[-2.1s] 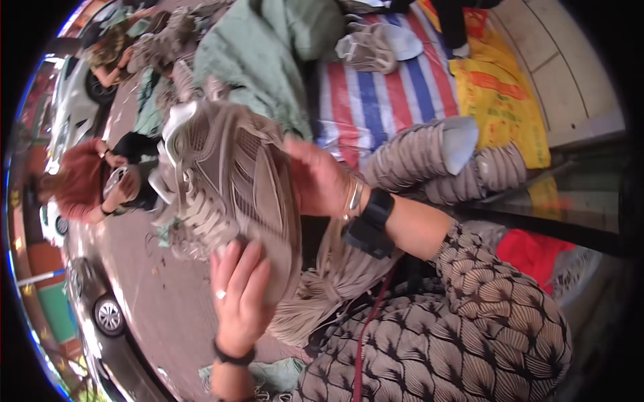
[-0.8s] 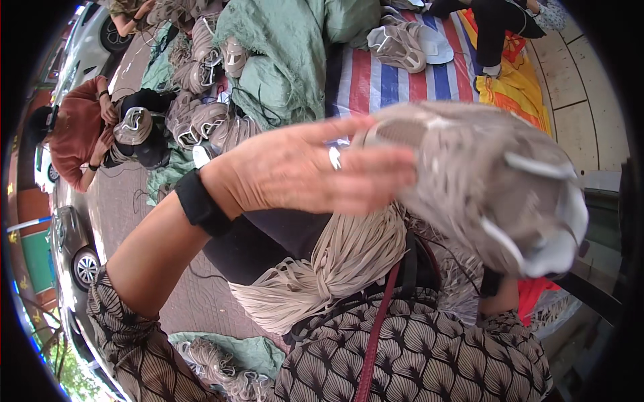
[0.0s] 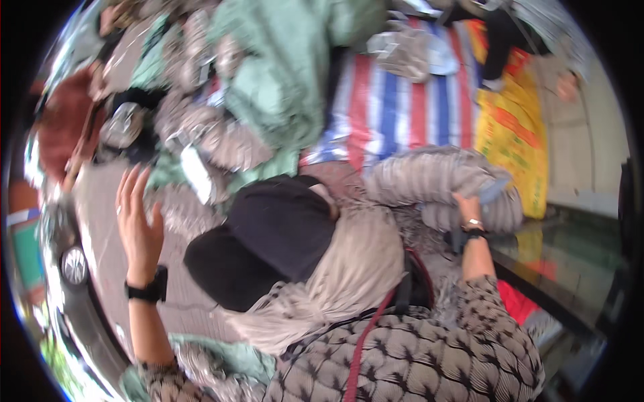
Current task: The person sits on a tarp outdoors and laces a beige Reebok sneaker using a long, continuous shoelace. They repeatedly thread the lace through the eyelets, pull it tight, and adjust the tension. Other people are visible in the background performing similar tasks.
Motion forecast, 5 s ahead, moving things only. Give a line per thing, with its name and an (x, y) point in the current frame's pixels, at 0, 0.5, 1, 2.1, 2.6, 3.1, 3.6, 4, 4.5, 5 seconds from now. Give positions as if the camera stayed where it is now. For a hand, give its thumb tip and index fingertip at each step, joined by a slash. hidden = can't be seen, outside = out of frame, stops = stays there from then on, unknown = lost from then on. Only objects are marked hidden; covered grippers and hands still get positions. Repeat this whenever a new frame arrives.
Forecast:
beige laced sneaker upper: (481, 183) (507, 185) (482, 179) (488, 183) stops
beige laced sneaker uppers with white underside: (203, 174) (203, 174) (198, 168) (184, 197) (154, 212) (146, 201) (198, 176) (215, 172) stops
left hand: (155, 197)/(150, 163) (141, 224)/(130, 203) (209, 192)/(195, 182) (128, 201)/(153, 169) (119, 223)/(124, 188) (151, 196)/(145, 195) (219, 173)/(208, 172) (240, 190)/(228, 183) (206, 223)/(211, 207) (224, 268)/(200, 241)
right hand: (461, 193)/(467, 201) (493, 179)/(499, 190) (471, 189)/(478, 188) (233, 158)/(242, 85) (319, 165)/(334, 104) (305, 188)/(293, 158) (308, 183)/(307, 156) (316, 196)/(315, 165) (369, 271)/(351, 223) (420, 208)/(417, 205)

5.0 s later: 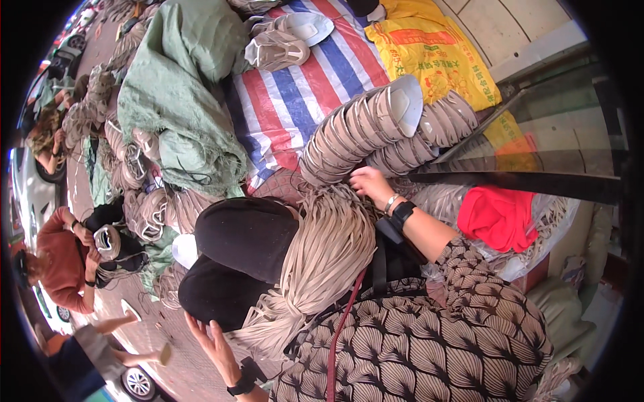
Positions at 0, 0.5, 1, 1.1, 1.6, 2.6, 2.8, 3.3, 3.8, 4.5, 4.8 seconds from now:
beige laced sneaker upper: (404, 106) (404, 100) (403, 105) (403, 105) (403, 105) (403, 105) (404, 103) (412, 108) (386, 105) (323, 77) (326, 80)
long nested stack of beige uppers: (354, 131) (354, 131) (354, 131) (354, 131) (354, 131) (354, 131) (340, 128) (346, 132) (344, 133) (280, 104) (283, 104)
left hand: (210, 323)/(186, 311) (186, 295)/(176, 287) (186, 301)/(177, 293) (186, 301)/(178, 293) (186, 299)/(178, 291) (187, 303)/(179, 294) (180, 289)/(173, 277) (301, 155)/(300, 157) (312, 160)/(316, 173) (249, 102)/(256, 105) (255, 140)/(239, 123)
right hand: (352, 174)/(349, 173) (380, 111)/(405, 95) (364, 129)/(387, 94) (365, 130)/(386, 94) (348, 147)/(348, 111) (329, 169)/(321, 138) (364, 125)/(385, 98) (378, 134)/(386, 131) (349, 155)/(352, 148) (303, 98)/(309, 95) (314, 99)/(329, 94)

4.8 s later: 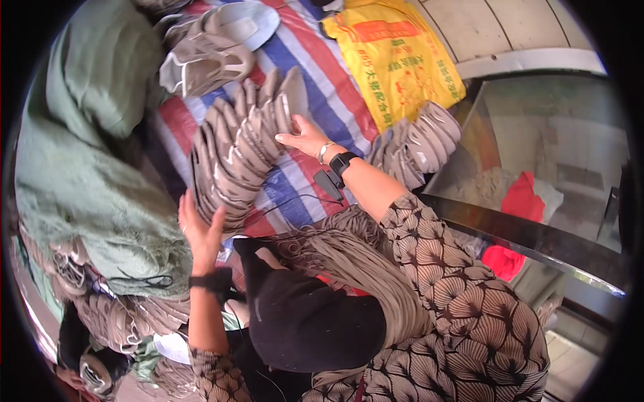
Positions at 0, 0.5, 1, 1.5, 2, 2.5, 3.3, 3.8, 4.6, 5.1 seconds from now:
left hand: (219, 209)/(189, 189) (138, 327)/(115, 314) (156, 391)/(136, 380) outside/(184, 398) (197, 400)/(184, 391) (207, 396)/(193, 389) outside outside outside outside/(353, 400)
right hand: (284, 134)/(295, 119) (444, 136)/(456, 117) (433, 141)/(449, 121) (424, 154)/(444, 122) (410, 157)/(423, 121) (391, 174)/(388, 141) (338, 273)/(310, 256) (331, 279)/(300, 258) (391, 258)/(371, 238) (410, 229)/(409, 221)

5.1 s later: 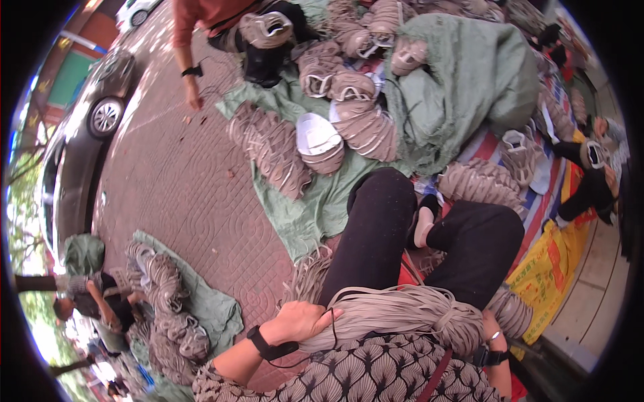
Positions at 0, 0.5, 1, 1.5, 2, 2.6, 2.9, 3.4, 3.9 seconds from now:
beige laced sneaker uppers with white underside: (319, 143) (319, 143) (319, 143) (321, 142) (320, 156) (328, 208) (322, 213) (321, 218) (329, 227)
left hand: (340, 311)/(316, 321) (330, 297)/(323, 298) (311, 216)/(299, 194) (334, 175)/(325, 152) (323, 181)/(321, 174) (334, 229)/(337, 220) (335, 231)/(337, 222) (331, 235)/(332, 227) (337, 247)/(336, 239)
right hand: (474, 318)/(475, 317) (487, 294)/(486, 288) (538, 230)/(542, 214) (518, 232)/(518, 217) (524, 238)/(523, 222) (526, 229)/(523, 214) (528, 229)/(524, 216) (523, 231)/(522, 218) (526, 238)/(525, 224)

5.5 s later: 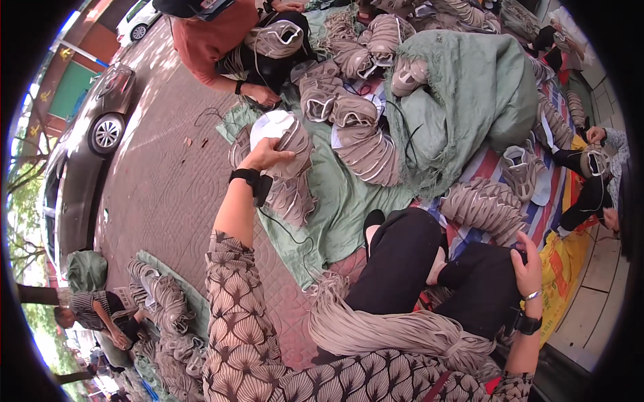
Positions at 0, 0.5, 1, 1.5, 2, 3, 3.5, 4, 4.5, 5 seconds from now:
beige laced sneaker uppers with white underside: (281, 143) (272, 157) (307, 155) (322, 167) stops
left hand: (294, 157)/(288, 151) (283, 167)/(277, 163) (321, 179)/(316, 169) (369, 146)/(354, 130) (381, 139)/(371, 121) (353, 259)/(348, 251) (355, 262)/(351, 254) stops
right hand: (516, 254)/(521, 234) (517, 251)/(518, 238) (513, 251)/(514, 242) (514, 248)/(514, 239) (511, 238)/(511, 233) (503, 224)/(503, 220) (509, 227)/(508, 223) stops

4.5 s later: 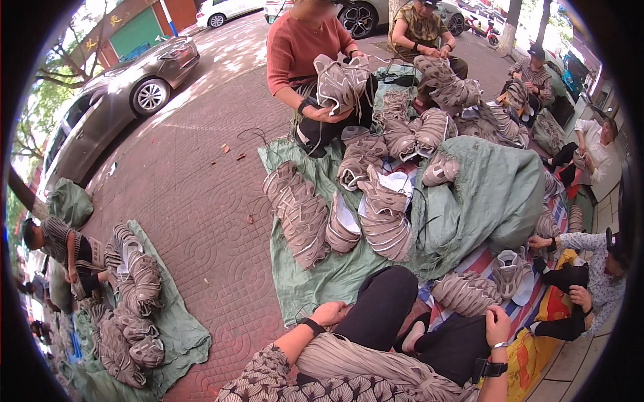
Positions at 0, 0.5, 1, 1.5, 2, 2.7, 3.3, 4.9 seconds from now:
unlaced beige Reebok upper: hidden hidden hidden hidden hidden (355, 156) (375, 212) (425, 316)
left hand: (348, 311)/(345, 306) (349, 310)/(346, 307) (347, 310)/(345, 308) (332, 315)/(332, 312) (303, 317)/(304, 314) (314, 353)/(314, 347) (368, 218)/(353, 173) (465, 306)/(465, 280)
right hand: (491, 312)/(491, 309) (491, 312)/(491, 309) (491, 313)/(492, 310) (483, 321)/(486, 314) (443, 370)/(467, 347) (448, 395)/(442, 399) (492, 278)/(508, 254) (490, 336)/(492, 327)

